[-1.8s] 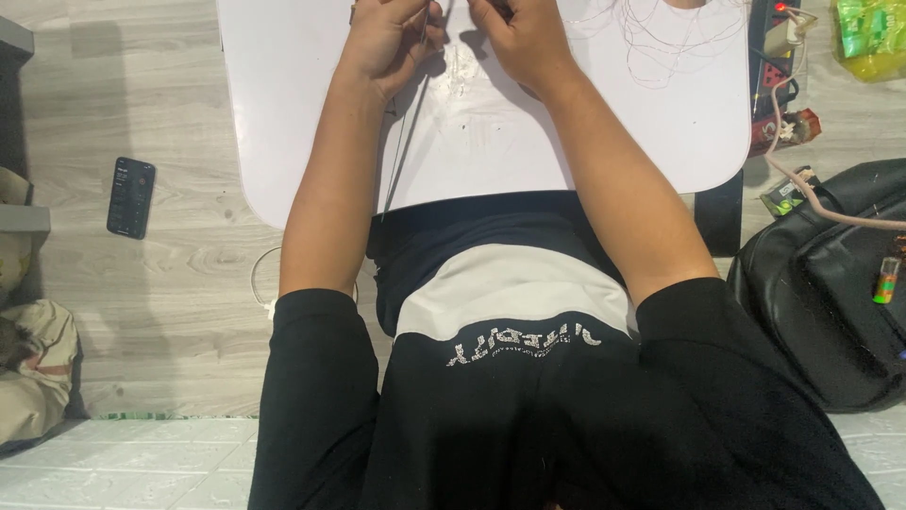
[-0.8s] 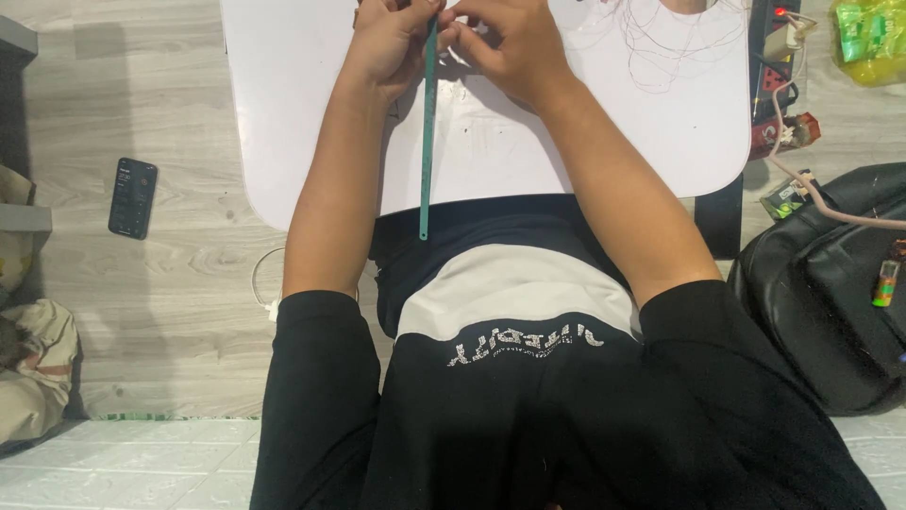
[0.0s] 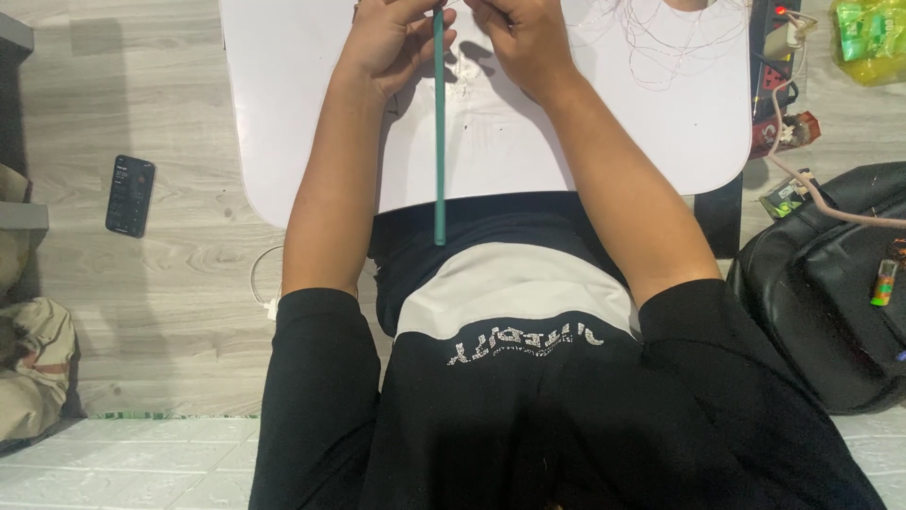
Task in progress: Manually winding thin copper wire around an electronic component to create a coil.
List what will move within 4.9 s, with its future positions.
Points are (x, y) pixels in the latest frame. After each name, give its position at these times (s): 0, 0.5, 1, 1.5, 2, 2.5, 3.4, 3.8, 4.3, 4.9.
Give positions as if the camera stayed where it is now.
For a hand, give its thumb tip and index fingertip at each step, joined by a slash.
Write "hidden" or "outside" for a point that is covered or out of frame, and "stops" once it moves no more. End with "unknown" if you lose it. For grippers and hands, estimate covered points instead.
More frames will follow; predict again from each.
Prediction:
green hacksaw blade: (440, 125) (455, 124) (466, 123) (458, 123) (467, 120) (463, 123) (479, 121) stops
right hand: (473, 4)/(464, 1) outside/(478, 5) outside/(484, 6) outside/(494, 9) outside/(500, 10) outside/(496, 17) (453, 13)/(450, 11) (455, 11)/(454, 5) outside/(467, 7) (474, 2)/(478, 17)

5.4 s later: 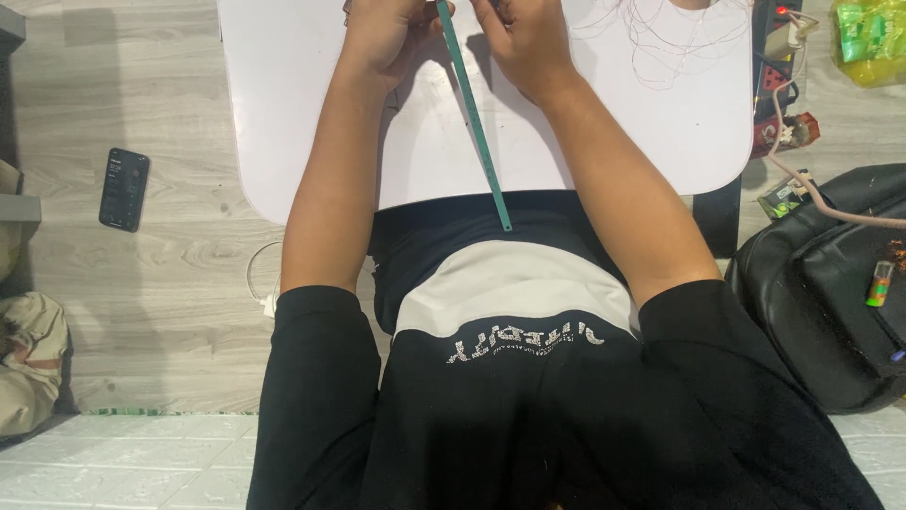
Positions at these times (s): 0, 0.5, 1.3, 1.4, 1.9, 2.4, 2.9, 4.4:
green hacksaw blade: (474, 116) (473, 113) (434, 123) (432, 126) (450, 118) (461, 119) (459, 116) (426, 118)
right hand: outside/(482, 14) outside/(470, 9) (466, 3)/(460, 11) (463, 5)/(455, 4) (467, 3)/(461, 5) (469, 2)/(466, 10) outside/(474, 15) (468, 4)/(459, 7)

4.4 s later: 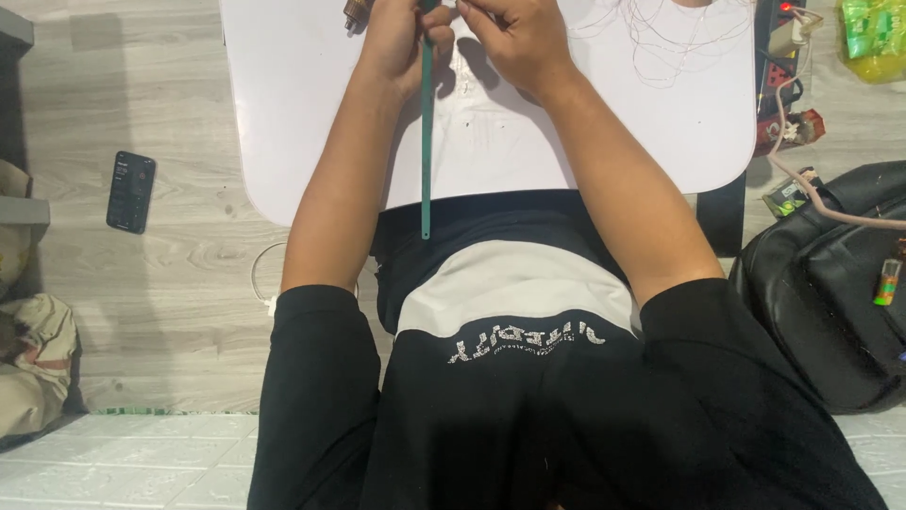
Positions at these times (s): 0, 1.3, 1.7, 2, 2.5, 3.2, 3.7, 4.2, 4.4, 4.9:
green hacksaw blade: (426, 120) (445, 120) (444, 120) (435, 122) (436, 122) (423, 129) (456, 120) (452, 122) (451, 122) (428, 123)
small white electronic component: (449, 3) (422, 6) (422, 7) (423, 7) (431, 7) (441, 7) hidden hidden hidden hidden
right hand: (466, 7)/(458, 11) (469, 7)/(465, 20) (468, 3)/(472, 22) outside/(473, 24) (468, 4)/(473, 31) (463, 15)/(453, 12) (461, 5)/(464, 22) (466, 3)/(468, 22) (467, 2)/(470, 23) (465, 2)/(476, 30)

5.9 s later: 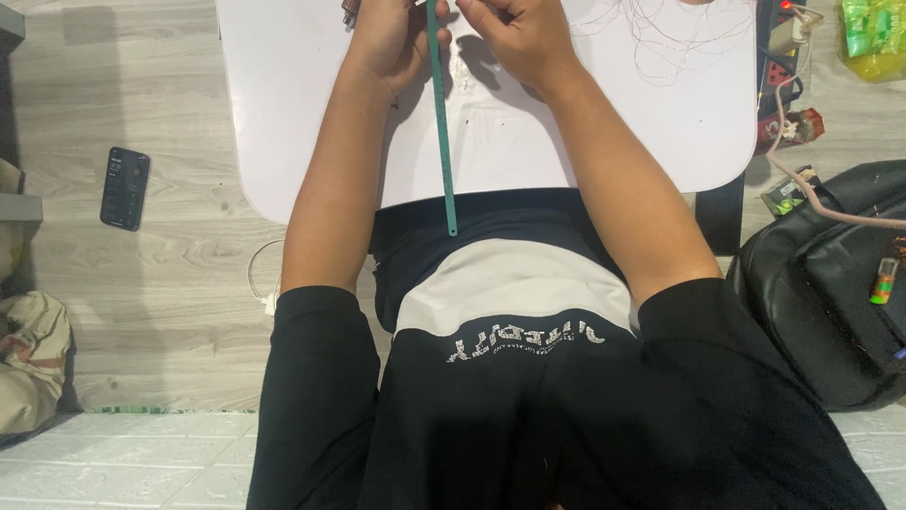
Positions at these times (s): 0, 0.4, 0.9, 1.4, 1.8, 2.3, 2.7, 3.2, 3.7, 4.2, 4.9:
green hacksaw blade: (442, 118) (443, 118) (437, 122) (440, 118) (439, 121) (430, 120) (426, 122) (419, 123) (450, 119) (438, 119) (444, 123)
small white electronic component: (423, 3) hidden hidden hidden hidden hidden (442, 1) (448, 3) (424, 3) (433, 4) (445, 4)
right hand: (465, 2)/(470, 25) outside/(470, 18) (466, 5)/(471, 25) (466, 5)/(467, 19) (466, 2)/(468, 19) (466, 2)/(465, 16) (467, 8)/(466, 26) (461, 12)/(453, 11) (466, 2)/(469, 17) (468, 3)/(466, 17) (465, 5)/(468, 25)

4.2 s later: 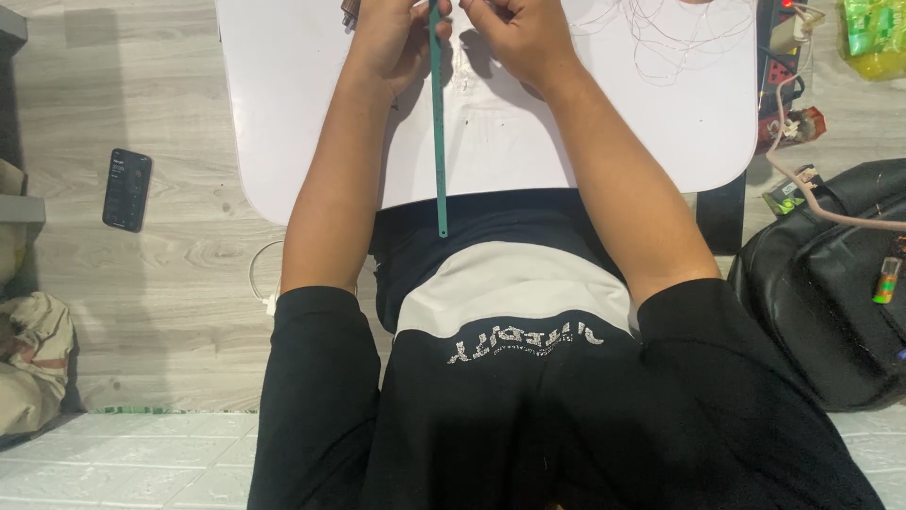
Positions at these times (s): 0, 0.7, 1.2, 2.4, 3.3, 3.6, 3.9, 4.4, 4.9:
green hacksaw blade: (437, 119) (444, 123) (451, 121) (433, 120) (430, 120) (448, 117) stops
small white electronic component: (432, 3) (445, 4) (447, 3) (448, 3) (446, 3) (449, 2) (451, 4) hidden hidden

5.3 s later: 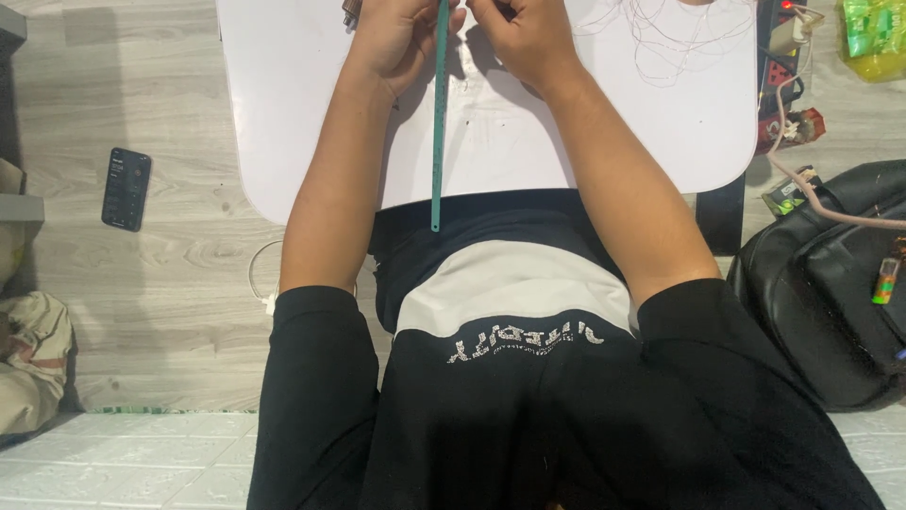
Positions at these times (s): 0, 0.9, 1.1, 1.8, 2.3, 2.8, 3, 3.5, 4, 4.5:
green hacksaw blade: (439, 115) (440, 114) (449, 115) (442, 123) (459, 118) (457, 119) (456, 119) (442, 120) (440, 123) (455, 121)
right hand: outside/(475, 16) outside/(469, 11) outside/(468, 9) (462, 10)/(455, 8) (461, 4)/(452, 13) (467, 2)/(462, 14) (467, 2)/(465, 14) (461, 6)/(452, 10) stops

